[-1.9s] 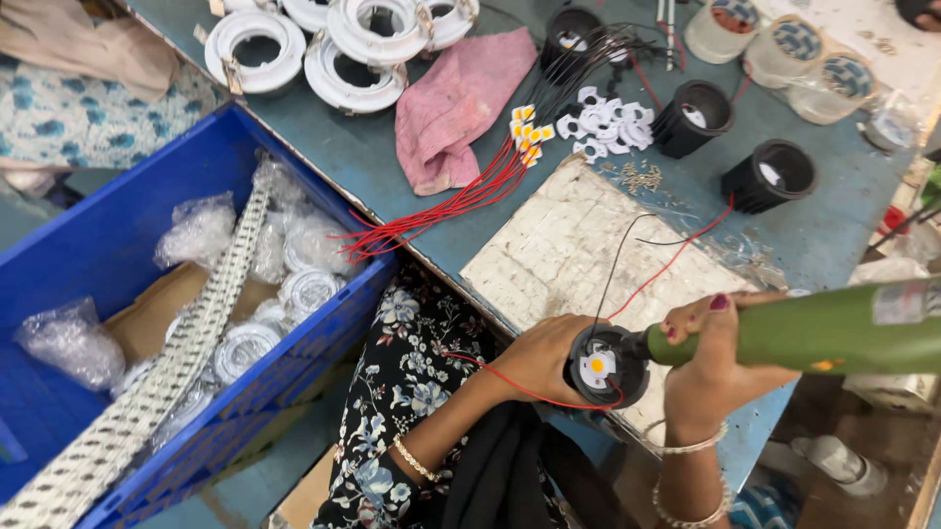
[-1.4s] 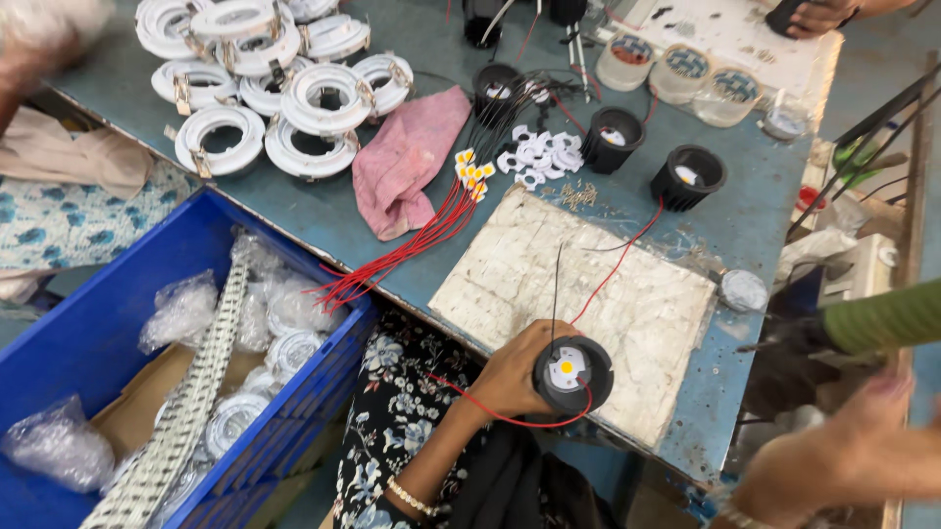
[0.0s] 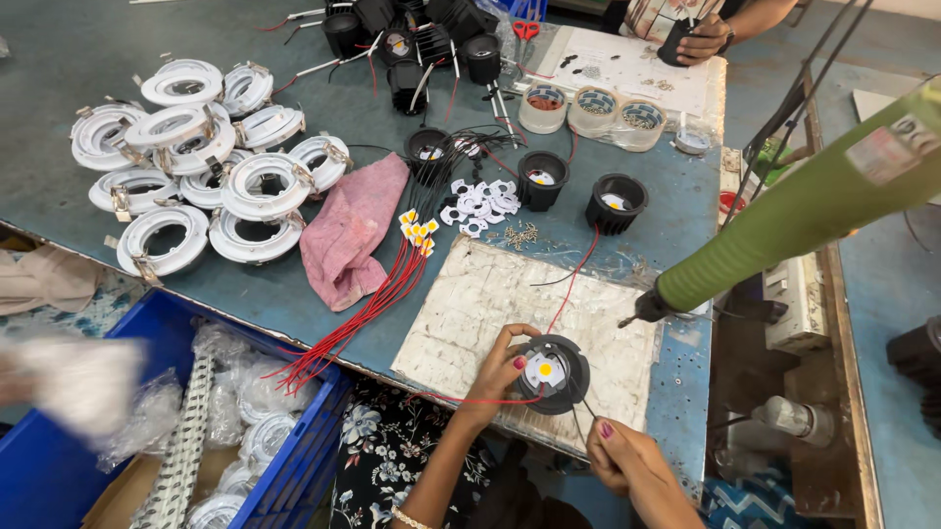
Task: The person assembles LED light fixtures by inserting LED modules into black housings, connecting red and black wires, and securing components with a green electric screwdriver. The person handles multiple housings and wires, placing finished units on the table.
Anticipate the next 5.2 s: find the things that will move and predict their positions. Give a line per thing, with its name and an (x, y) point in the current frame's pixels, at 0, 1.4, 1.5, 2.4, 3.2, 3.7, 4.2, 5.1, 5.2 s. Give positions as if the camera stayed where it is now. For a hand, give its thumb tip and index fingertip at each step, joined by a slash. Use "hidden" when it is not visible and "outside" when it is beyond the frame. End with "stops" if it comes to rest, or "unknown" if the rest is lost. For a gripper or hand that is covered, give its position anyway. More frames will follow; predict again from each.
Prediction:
black housing with wired LED: (551, 373) (559, 371) (559, 372) (561, 372) (558, 373) (556, 374) (554, 421) (580, 410) (574, 392)
left hand: (525, 360)/(531, 335) (542, 381)/(546, 331) (546, 383)/(549, 334) (554, 380)/(563, 351) (529, 344)/(538, 343) (514, 328)/(520, 337) (455, 295)/(461, 302) (380, 264)/(377, 264) (419, 294)/(412, 293)
right hand: (607, 429)/(609, 465) (589, 387)/(594, 421) (586, 386)/(592, 420) (572, 383)/(572, 410) (570, 385)/(563, 407) (616, 384)/(602, 371) (585, 416)/(574, 391) (609, 402)/(609, 411) (602, 387)/(599, 400)

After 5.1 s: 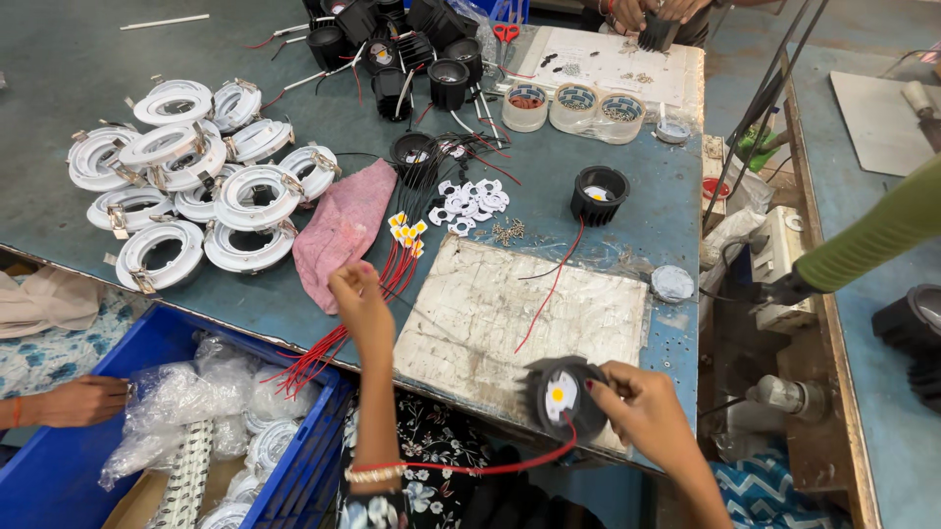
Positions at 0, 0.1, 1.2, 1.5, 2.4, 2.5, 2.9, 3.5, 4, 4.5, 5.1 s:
black housing with wired LED: (566, 398) (561, 381) (523, 377) (523, 379) (524, 379) (520, 382) (523, 382) (520, 381) (527, 387) (536, 397) (546, 427)
left hand: (366, 267)/(363, 268) (405, 294)/(398, 294) (503, 378)/(504, 346) (503, 379)/(503, 347) (516, 392)/(510, 352) (516, 397)/(510, 353) (517, 406)/(510, 356) (516, 409)/(507, 356) (530, 425)/(517, 375) (542, 441)/(533, 386) (511, 447)/(517, 393)
right hand: (593, 388)/(595, 397) (587, 375)/(585, 387) (625, 368)/(611, 362) (581, 430)/(586, 443) (545, 397)/(557, 410) (537, 387)/(548, 396) (524, 387)/(533, 382) (522, 406)/(535, 401) (555, 412)/(559, 401) (535, 354)/(528, 345) (518, 353)/(511, 362)

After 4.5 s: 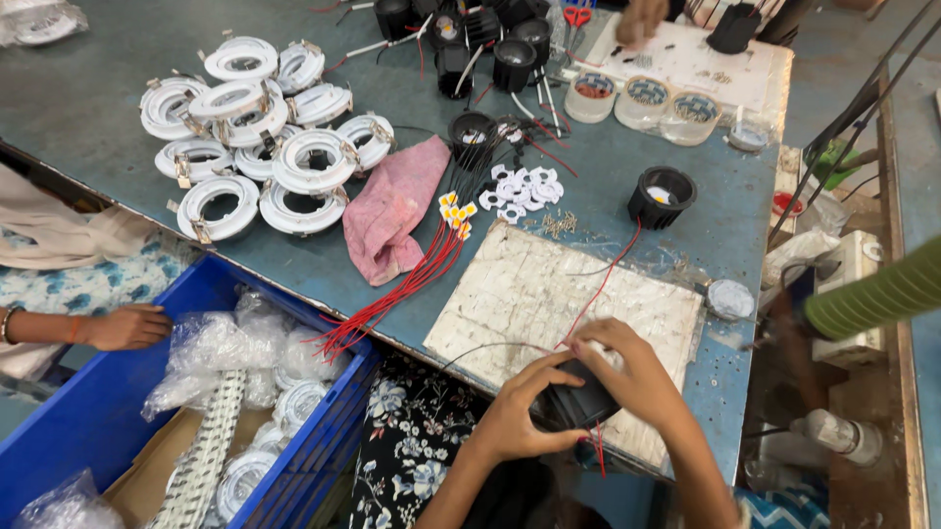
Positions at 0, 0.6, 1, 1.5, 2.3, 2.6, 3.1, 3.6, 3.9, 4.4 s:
black housing with wired LED: (578, 394) (590, 425) (554, 413) (552, 417) (562, 418) (543, 410) (546, 406) (537, 408) (536, 416) (511, 415)
left hand: (580, 438)/(577, 383) (556, 441)/(565, 387) (496, 394)/(535, 370) (544, 400)/(550, 374) (564, 442)/(551, 370) (541, 419)/(539, 366) (534, 407)/(528, 363) (520, 399)/(519, 364) (518, 400)/(518, 373) (497, 388)/(498, 375)
right hand: (580, 350)/(573, 340) (564, 346)/(554, 355) (582, 313)/(576, 313) (627, 296)/(598, 303) (588, 337)/(561, 351) (590, 344)/(565, 354) (599, 344)/(579, 362) (582, 346)/(566, 371) (556, 351)/(535, 363) (533, 319)/(526, 336)

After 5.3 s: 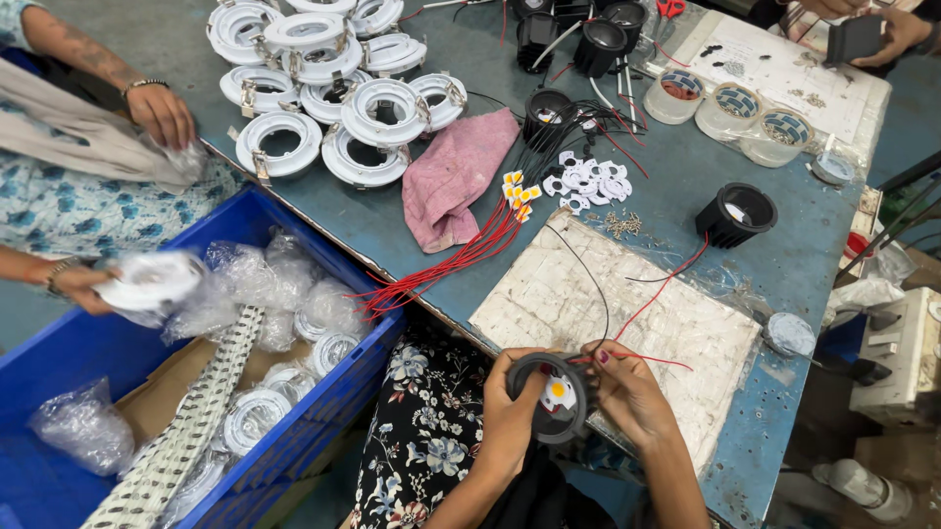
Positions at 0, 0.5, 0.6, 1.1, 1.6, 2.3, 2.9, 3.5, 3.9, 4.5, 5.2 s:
black housing with wired LED: (548, 397) (554, 400) (556, 400) (559, 384) (594, 243) (670, 110) (735, 116) stops
empty black housing: hidden hidden hidden hidden hidden hidden outside outside (678, 416) (593, 346) (593, 346)
LED chip with red and black wires: hidden hidden hidden hidden hidden hidden hidden hidden hidden (510, 168) (549, 130)
left hand: (546, 372)/(547, 358) (555, 372)/(554, 360) (553, 370)/(551, 360) (549, 355)/(544, 342) (542, 285)/(538, 258) (539, 300)/(545, 293) (507, 304)/(507, 301) (560, 299)/(562, 298) (567, 303)/(572, 300) (527, 187)/(516, 176) (549, 135)/(551, 133)
right hand: (602, 356)/(590, 353) (606, 357)/(597, 363) (617, 360)/(606, 364) (600, 364)/(590, 347) (626, 233)/(629, 233) (671, 113)/(671, 126) outside outside (717, 473)/(722, 447) (650, 374)/(663, 341) (647, 378)/(655, 360)

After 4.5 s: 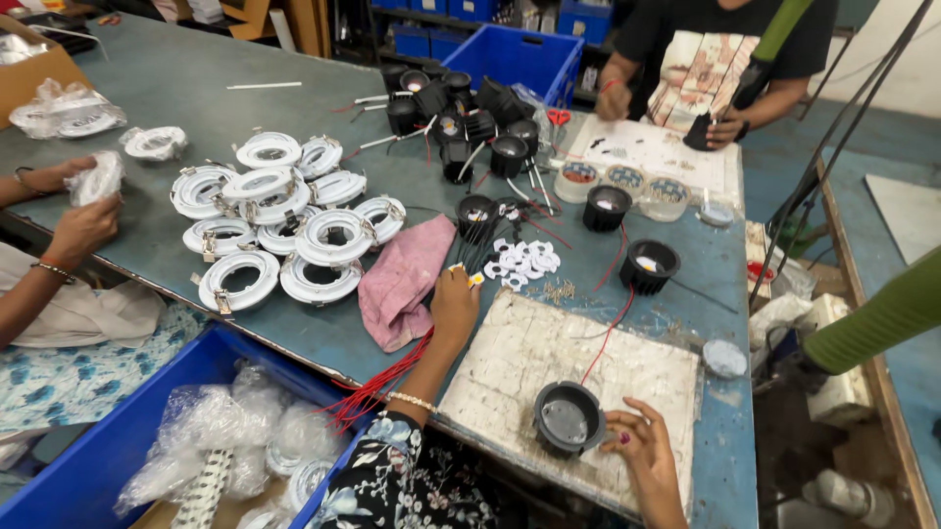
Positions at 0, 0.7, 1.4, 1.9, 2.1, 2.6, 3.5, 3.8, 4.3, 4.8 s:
LED chip with red and black wires: (459, 273) (478, 243) (550, 338) (304, 386) (422, 437) outside (709, 505) (705, 484) (696, 465) (692, 454)
left hand: (477, 286)/(465, 279) (478, 247)/(481, 244) (535, 349)/(545, 339) (307, 394)/(310, 375) (309, 411)/(313, 397) outside (685, 487)/(696, 497) (681, 475)/(695, 482) (679, 463)/(679, 467) (672, 455)/(674, 457)
right hand: (622, 435)/(627, 400) (626, 440)/(629, 420) (599, 386)/(628, 339) (532, 241)/(521, 227) (559, 297)/(549, 273) (774, 454)/(760, 441) (751, 367)/(752, 365) (760, 376)/(757, 371) (778, 378)/(771, 378) (791, 404)/(781, 404)

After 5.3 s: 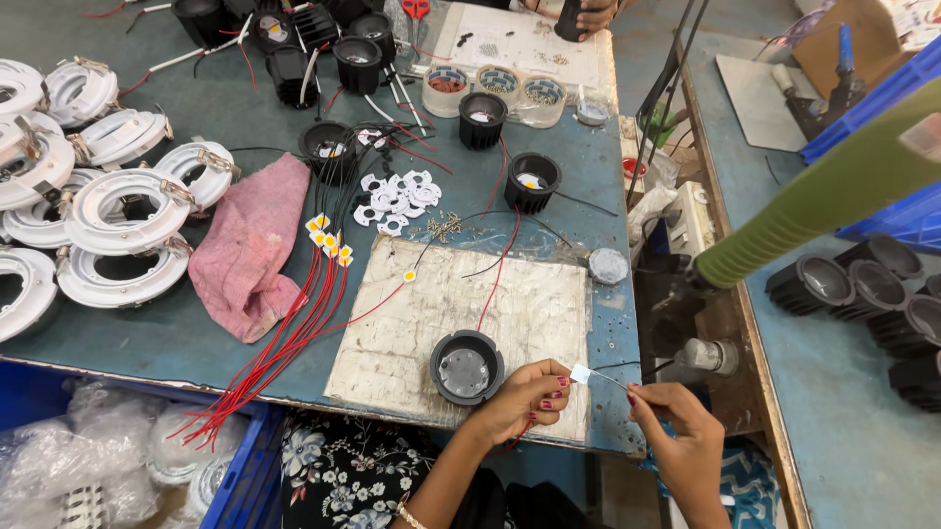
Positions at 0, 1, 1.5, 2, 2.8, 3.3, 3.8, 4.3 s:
LED chip with red and black wires: (581, 373) (581, 377) (582, 382) (583, 378) (584, 382) (582, 382) (580, 382) (572, 420)
thin paste applicator stick: (612, 381) (591, 396) (599, 400) (610, 391) (607, 393) (633, 364) hidden hidden
left hand: (561, 381)/(565, 381) (562, 382)/(567, 383) (562, 381)/(564, 388) (563, 381)/(567, 387) (562, 384)/(566, 389) (562, 385)/(567, 389) (559, 387)/(561, 390) (554, 423)/(555, 423)
right hand: (633, 399)/(634, 387) (602, 427)/(599, 412) (618, 436)/(614, 414) (639, 411)/(636, 398) (627, 400)/(621, 399) (659, 372)/(651, 370) (632, 285)/(631, 275) (602, 447)/(570, 405)

